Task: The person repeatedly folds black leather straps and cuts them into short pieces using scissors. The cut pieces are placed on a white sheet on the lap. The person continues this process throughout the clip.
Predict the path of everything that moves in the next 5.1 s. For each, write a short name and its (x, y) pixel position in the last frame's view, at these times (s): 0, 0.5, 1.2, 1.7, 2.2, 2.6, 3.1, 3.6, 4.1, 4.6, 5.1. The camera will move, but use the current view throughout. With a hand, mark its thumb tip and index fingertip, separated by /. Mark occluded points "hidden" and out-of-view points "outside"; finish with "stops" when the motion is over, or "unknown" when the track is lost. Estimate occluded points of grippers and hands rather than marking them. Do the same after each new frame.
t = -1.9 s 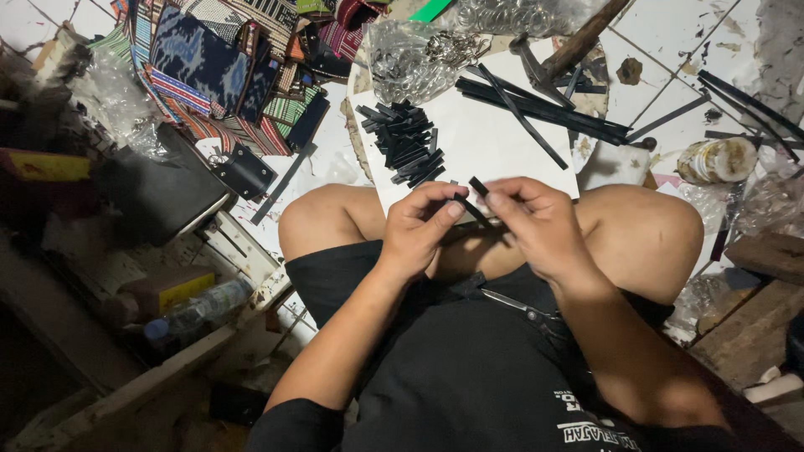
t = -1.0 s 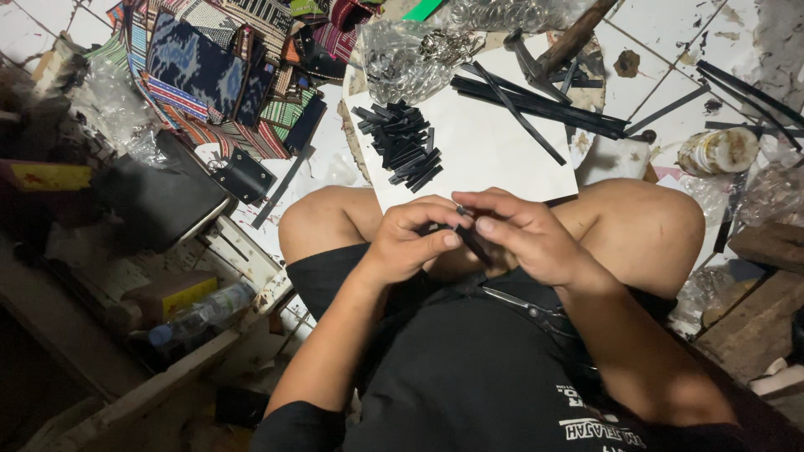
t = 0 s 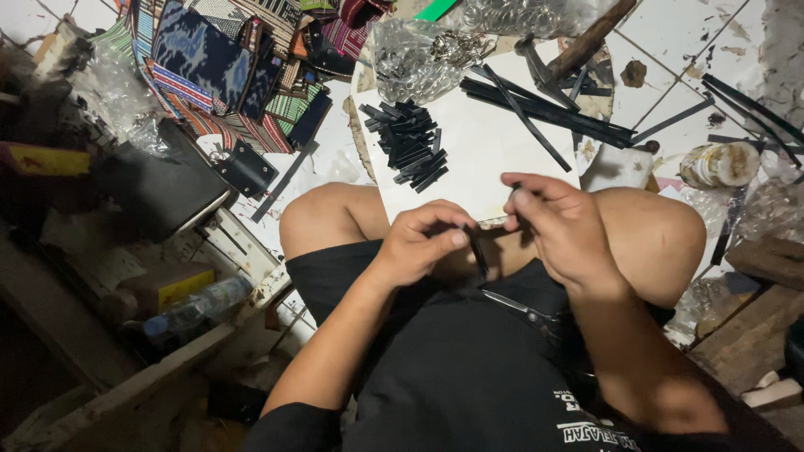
black-handled metal scissors: (538, 315) (538, 315) (538, 315) (538, 315) (538, 315) (538, 315) (538, 315) (544, 336) (495, 262) (495, 245) (494, 244)
pair of short black leather straps: (479, 252) (473, 232) (480, 236) (474, 235) (483, 251) (486, 252) (476, 169) (487, 167) (508, 185) (510, 185) (483, 150)
left hand: (467, 239)/(469, 223) (473, 234)/(472, 216) (452, 218)/(456, 206) (453, 224)/(457, 209) (471, 254)/(473, 242) (477, 250)/(482, 245) (439, 190)/(442, 193) (445, 190)/(448, 193) (460, 210)/(461, 203) (463, 206)/(464, 200) (454, 201)/(455, 197)
right hand: (517, 194)/(511, 181) (477, 242)/(481, 228) (497, 224)/(476, 221) (479, 241)/(475, 234) (478, 252)/(482, 252) (485, 253)/(486, 249) (580, 329)/(593, 331) (571, 358)/(577, 333) (479, 283)/(487, 281) (480, 269)/(497, 283) (482, 265)/(500, 283)

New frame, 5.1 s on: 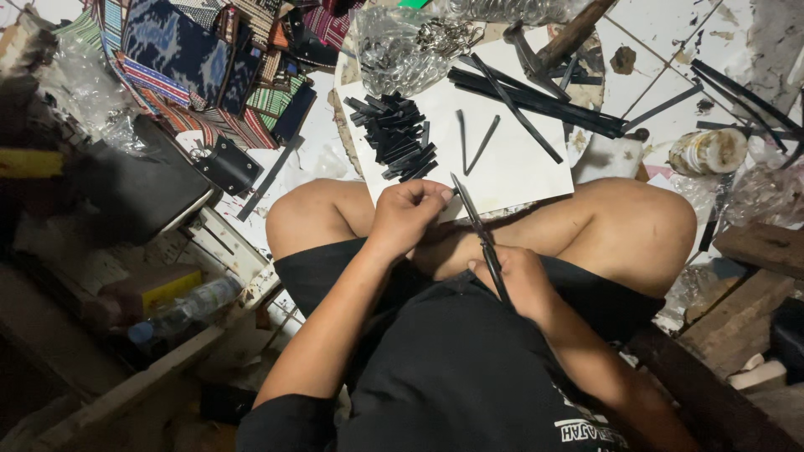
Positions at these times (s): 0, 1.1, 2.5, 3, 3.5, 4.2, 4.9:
black-handled metal scissors: (486, 241) (534, 311) stops
pair of short black leather straps: (475, 143) (475, 143) (474, 211) (482, 243) (471, 226) stops
left hand: (444, 197)/(446, 193) (411, 194)/(409, 189) (469, 220)/(468, 198) (473, 237)/(471, 222) (461, 223)/(459, 210) (477, 232)/(476, 212) (478, 238)/(478, 216)
right hand: (474, 262)/(493, 280) (517, 214)/(520, 203) (485, 222)/(485, 206) (491, 221)/(483, 194) (534, 180)/(531, 165) (478, 235)/(484, 220) (481, 235)/(490, 222)

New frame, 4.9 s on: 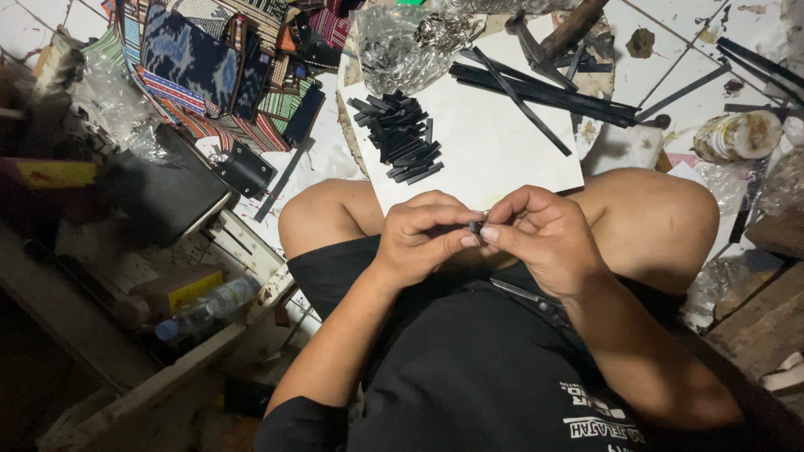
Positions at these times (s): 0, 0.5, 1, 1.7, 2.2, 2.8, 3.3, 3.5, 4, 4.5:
black-handled metal scissors: (545, 306) (545, 306) (545, 306) (545, 306) (545, 306) (545, 306) (528, 268) (495, 254) (494, 232) (501, 229)
pair of short black leather straps: (476, 229) (474, 224) (464, 216) (480, 221) (480, 235) (444, 159) (468, 178) (471, 190) (481, 189) (466, 153)
left hand: (478, 236)/(477, 214) (456, 223)/(456, 205) (449, 209)/(451, 198) (460, 234)/(459, 207) (472, 243)/(477, 232) (426, 177)/(429, 178) (441, 195)/(444, 187) (442, 210)/(445, 197) (454, 208)/(457, 195) (458, 196)/(462, 184)
right hand: (483, 232)/(492, 219) (507, 209)/(495, 197) (486, 229)/(482, 212) (489, 226)/(492, 213) (491, 238)/(484, 242) (581, 337)/(604, 332) (503, 299)/(529, 311) (479, 283)/(493, 278) (478, 259)/(493, 268) (490, 252)/(500, 268)

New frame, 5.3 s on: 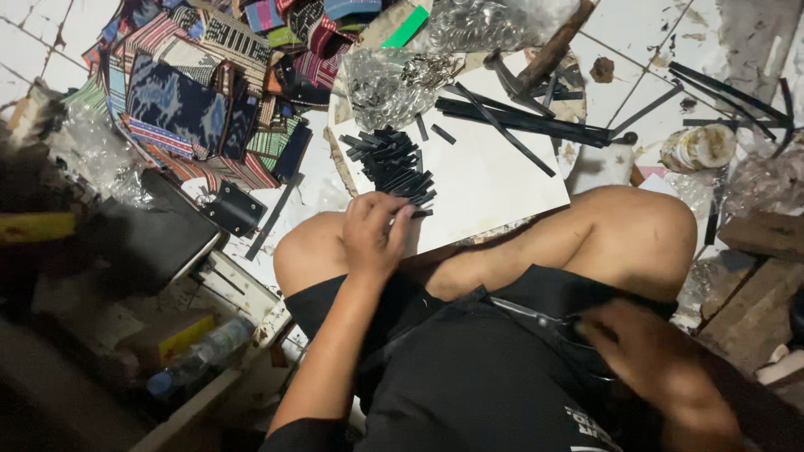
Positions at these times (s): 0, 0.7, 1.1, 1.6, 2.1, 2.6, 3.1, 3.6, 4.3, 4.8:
pair of long black leather straps: (515, 124) (515, 124) (515, 124) (515, 124) (515, 124) (531, 123) (527, 128) (525, 132) (534, 109) (542, 104)
left hand: (407, 205)/(405, 202) (309, 230)/(305, 230) (315, 225)/(310, 226) (297, 228)/(295, 228) (443, 239)/(433, 240) (422, 220)/(419, 220) (413, 229)/(410, 227) (408, 232)/(406, 229) (394, 227)/(389, 220) (405, 226)/(402, 205)
right hand: (583, 330)/(581, 323) (423, 138)/(435, 129) (444, 140)/(444, 142) (637, 111)/(648, 103) (509, 150)/(520, 150) (539, 135)/(532, 123) (527, 136)/(523, 126) (499, 130)/(506, 125) (526, 106)/(526, 95) (534, 108)/(534, 89)

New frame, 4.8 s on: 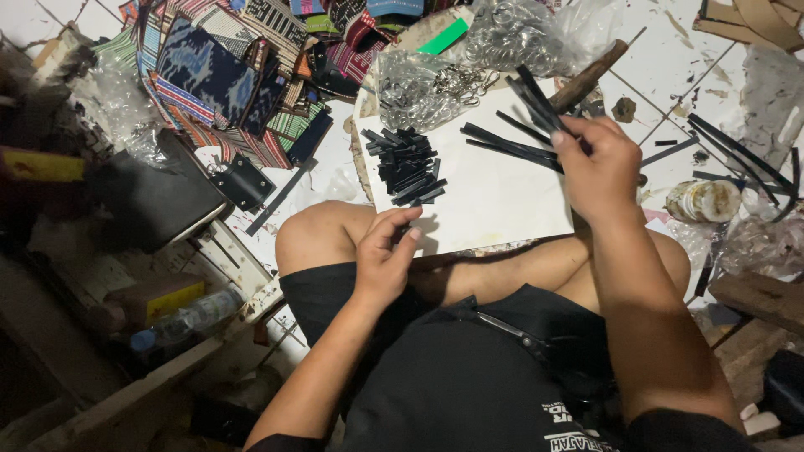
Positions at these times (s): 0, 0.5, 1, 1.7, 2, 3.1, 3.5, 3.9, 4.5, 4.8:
pair of long black leather straps: (568, 134) (488, 233) (485, 251) (482, 249) (481, 252) (432, 248) (465, 260) (474, 248) (467, 250) (475, 249)
left hand: (416, 229)/(417, 209) (442, 199)/(444, 182) (443, 220)/(454, 210) (446, 226)/(453, 207) (443, 228)/(453, 209) (407, 238)/(421, 224) (449, 249)/(463, 238) (456, 239)/(463, 221) (466, 258)/(468, 234) (438, 237)/(445, 220)
right hand: (559, 137)/(563, 120) (484, 230)/(481, 220) (486, 252)/(474, 243) (487, 256)/(486, 264) (482, 262)/(482, 265) (455, 194)/(449, 183) (475, 234)/(468, 220) (504, 247)/(502, 225) (473, 261)/(478, 247) (470, 266)/(468, 221)

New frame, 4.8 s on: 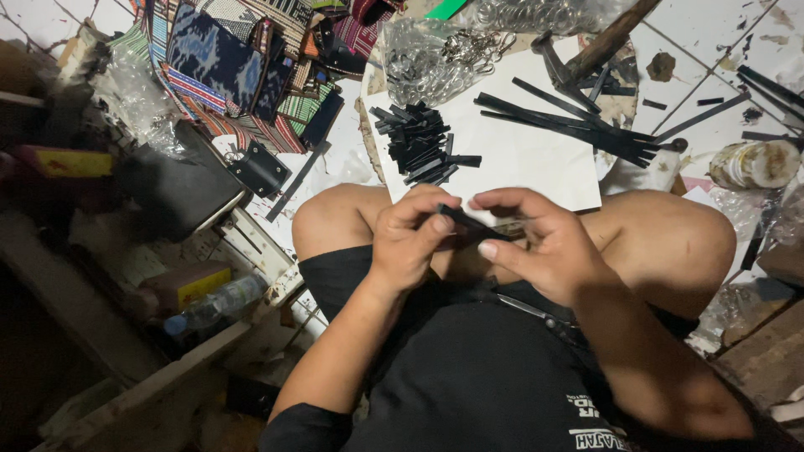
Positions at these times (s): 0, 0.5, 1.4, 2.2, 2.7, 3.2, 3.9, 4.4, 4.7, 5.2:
black-handled metal scissors: (551, 323) (551, 323) (551, 323) (551, 323) (551, 323) (524, 286) (486, 254) (493, 257) (526, 297) (532, 326)
pair of long black leather straps: (484, 230) (478, 236) (506, 240) (524, 175) (522, 164) (509, 179) (513, 175) (489, 152) stops
left hand: (445, 219)/(453, 200) (435, 215)/(446, 204) (475, 246)/(479, 224) (462, 218)/(463, 224) (450, 211)/(456, 214) (451, 219)/(455, 211) (450, 224)/(455, 215) (440, 208)/(442, 199) (414, 185)/(411, 182) (415, 187)/(411, 186)
right hand: (479, 248)/(476, 201) (486, 234)/(471, 228) (489, 235)/(491, 242) (563, 250)/(573, 248) (587, 370)/(608, 358) (508, 300)/(519, 315) (475, 281)/(491, 291) (480, 271)/(498, 290) (550, 331)/(564, 304) (517, 241)/(520, 215)

